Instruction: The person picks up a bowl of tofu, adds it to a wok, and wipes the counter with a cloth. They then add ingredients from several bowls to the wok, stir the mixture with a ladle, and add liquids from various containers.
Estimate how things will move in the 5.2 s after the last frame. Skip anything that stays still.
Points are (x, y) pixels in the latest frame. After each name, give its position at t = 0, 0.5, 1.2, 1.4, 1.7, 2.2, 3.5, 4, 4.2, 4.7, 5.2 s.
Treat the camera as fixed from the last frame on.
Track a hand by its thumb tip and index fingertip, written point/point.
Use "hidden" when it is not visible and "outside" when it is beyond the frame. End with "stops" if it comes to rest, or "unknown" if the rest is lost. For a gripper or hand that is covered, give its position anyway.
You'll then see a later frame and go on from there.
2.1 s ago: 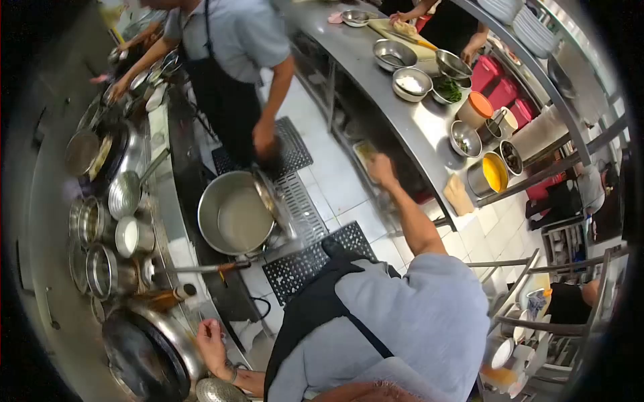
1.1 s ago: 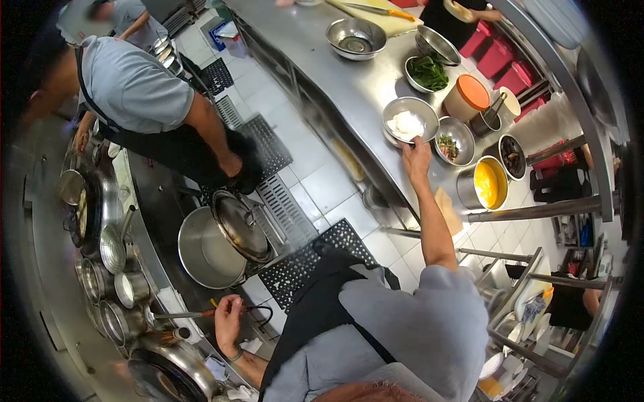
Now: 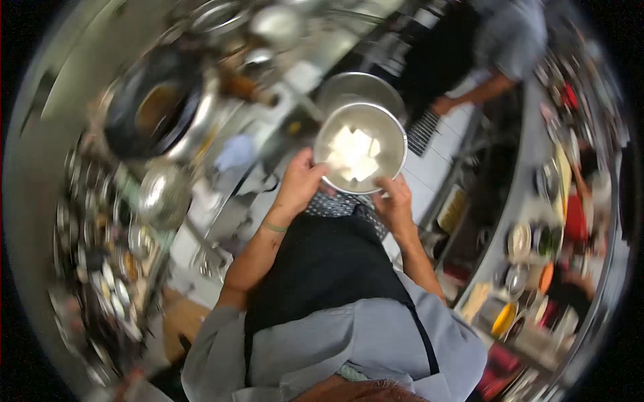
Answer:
steel bowl of tofu: (360, 148) (160, 192) (142, 183) (137, 181) (142, 172) (150, 206) (160, 199) (160, 199) (160, 199) (160, 199) hidden
left hand: (328, 165)/(329, 157) (165, 214)/(163, 211) (143, 208)/(143, 211) (129, 197)/(130, 209) (141, 178)/(134, 185) (158, 227)/(155, 226) (155, 124)/(154, 130) (165, 115)/(165, 119) (170, 113)/(154, 106) (318, 195)/(325, 177) (412, 233)/(419, 222)
right hand: (374, 193)/(377, 182) (294, 188)/(284, 164) (139, 197)/(134, 173) (133, 198)/(134, 175) (138, 201)/(137, 176) (136, 195)/(131, 180) (363, 230)/(366, 228) (371, 243)/(371, 243) (371, 268)/(373, 271) (380, 279)/(382, 279) (475, 297)/(489, 295)

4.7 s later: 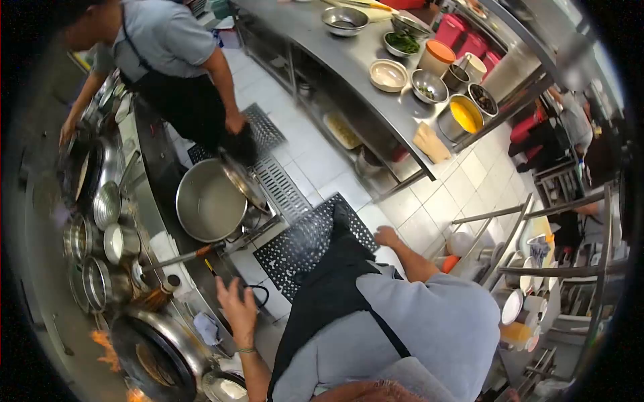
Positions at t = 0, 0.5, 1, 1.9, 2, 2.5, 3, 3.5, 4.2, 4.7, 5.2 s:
tan wiping cloth: (431, 144) (426, 136) (349, 100) (376, 52) (368, 53) (365, 110) (425, 136) (425, 133) (423, 129) stops
left hand: (248, 291)/(236, 279) (317, 214)/(311, 202) (347, 169)/(344, 161) (276, 150)/(272, 146) (271, 152)/(268, 149) (318, 86)/(319, 84) (378, 81)/(377, 78) (385, 89)/(375, 83) (353, 201)/(349, 206) (316, 261)/(315, 266) (309, 295)/(310, 296)
right hand: (373, 234)/(376, 231) (425, 146)/(430, 130) (355, 103)/(354, 93) (369, 51)/(377, 46) (360, 54)/(367, 47) (372, 103)/(371, 102) (420, 145)/(426, 130) (421, 143)/(428, 127) (423, 142)/(426, 125) (421, 140)/(426, 125) (417, 137)/(425, 127)

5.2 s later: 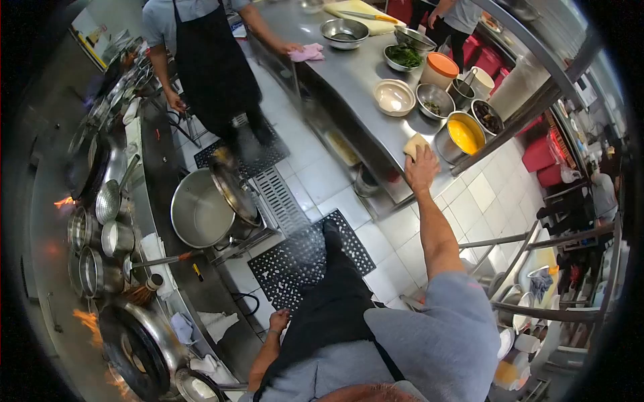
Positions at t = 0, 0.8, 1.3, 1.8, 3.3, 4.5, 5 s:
left hand: (289, 311)/(290, 312) (284, 316)/(287, 316) (283, 310)/(286, 311) (282, 310)/(287, 313) (268, 273)/(272, 278) (232, 329)/(235, 324) (205, 371)/(201, 382)
right hand: (409, 158)/(419, 147) (410, 157)/(420, 146) (410, 156)/(419, 145) (410, 156)/(419, 146) (337, 234)/(344, 239) (292, 250)/(298, 250) (224, 306)/(225, 302)

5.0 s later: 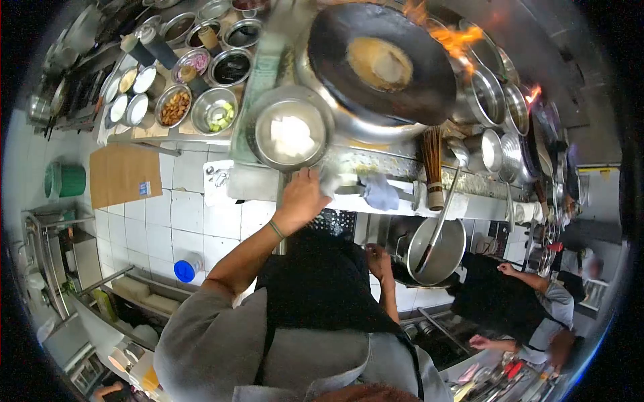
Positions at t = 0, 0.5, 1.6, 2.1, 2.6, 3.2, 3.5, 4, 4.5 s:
white folded towel: (331, 181) (331, 197) (397, 231) (390, 212) (381, 198) (369, 115) (373, 111) (375, 110) (375, 161)
large black wok: (381, 63) (381, 63) (381, 63) (381, 63) (381, 63) (381, 63) (381, 63) (384, 61) (394, 87)
long steel ladle: (447, 203) (447, 203) (447, 203) (447, 203) (447, 203) (450, 190) (447, 193) (443, 196) (503, 175)
left hand: (327, 199)/(313, 170) (331, 206)/(320, 193) (376, 207)/(402, 207) (388, 204)/(391, 199) (398, 212)/(392, 187) (348, 100)/(377, 109) (367, 89)/(380, 99) (380, 104)/(385, 109) (381, 153)/(384, 161)
right hand: (368, 249)/(368, 246) (360, 231)/(358, 219) (431, 232)/(430, 226) (415, 219)/(417, 217) (408, 211)/(394, 206) (428, 229)/(440, 221) (425, 232)/(444, 224) (429, 237)/(432, 232) (488, 233)/(486, 236)

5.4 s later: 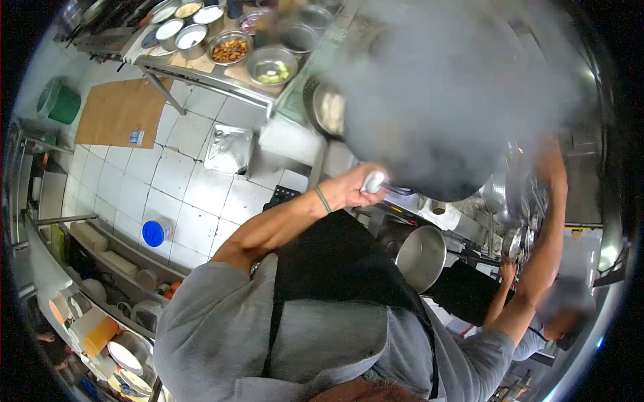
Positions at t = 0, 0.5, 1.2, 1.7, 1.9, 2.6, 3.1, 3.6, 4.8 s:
white folded towel: (373, 182) (359, 188) (350, 184) (343, 180) (339, 180) (382, 162) (414, 127) (401, 111) (424, 128)
large black wok: (425, 121) (414, 125) (417, 120) (422, 100) (419, 99) (424, 100) (436, 91) (427, 86) (438, 76)
long steel ladle: (497, 126) (489, 79) (483, 54) (499, 74) (505, 82) (521, 107) (457, 206) (474, 196) (512, 96)
left hand: (386, 175)/(380, 177) (373, 182)/(366, 184) (367, 175)/(363, 181) (363, 171)/(377, 186) (362, 167)/(380, 180) (393, 153)/(391, 157) (418, 120)/(420, 124) (408, 108)/(406, 114) (429, 119)/(427, 122)
right hand: (530, 149)/(534, 130) (535, 125)/(531, 105) (534, 89)/(526, 68) (532, 28)/(521, 11) (533, 24)/(520, 9) (526, 145)/(533, 130) (444, 240)/(448, 236) (465, 225)/(466, 217) (517, 96)/(518, 96)

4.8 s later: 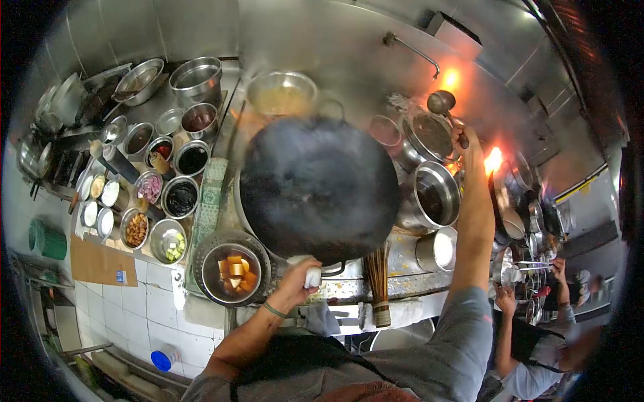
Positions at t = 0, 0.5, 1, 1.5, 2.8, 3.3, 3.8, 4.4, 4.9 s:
white folded towel: (312, 276) (309, 277) (310, 276) (310, 276) (303, 266) (277, 308) (261, 325) (274, 325) (274, 325)
long steel ladle: (453, 121) (454, 130) (451, 130) (452, 141) (458, 217) (446, 270) (419, 303) (430, 306) (488, 264)
left hand: (317, 261)/(317, 265) (314, 260)/(312, 264) (315, 260)/(312, 262) (315, 260)/(313, 261) (311, 250)/(313, 258) (291, 309)/(280, 294) (277, 322)/(254, 312) (359, 323)/(359, 318) (363, 310)/(363, 310)
right hand: (457, 123)/(457, 123) (448, 151)/(445, 153) (453, 133)/(454, 136) (447, 154)/(445, 157) (458, 238)/(460, 223) (420, 318)/(428, 307) (400, 347)/(406, 338) (411, 359)/(416, 349) (479, 284)/(475, 285)

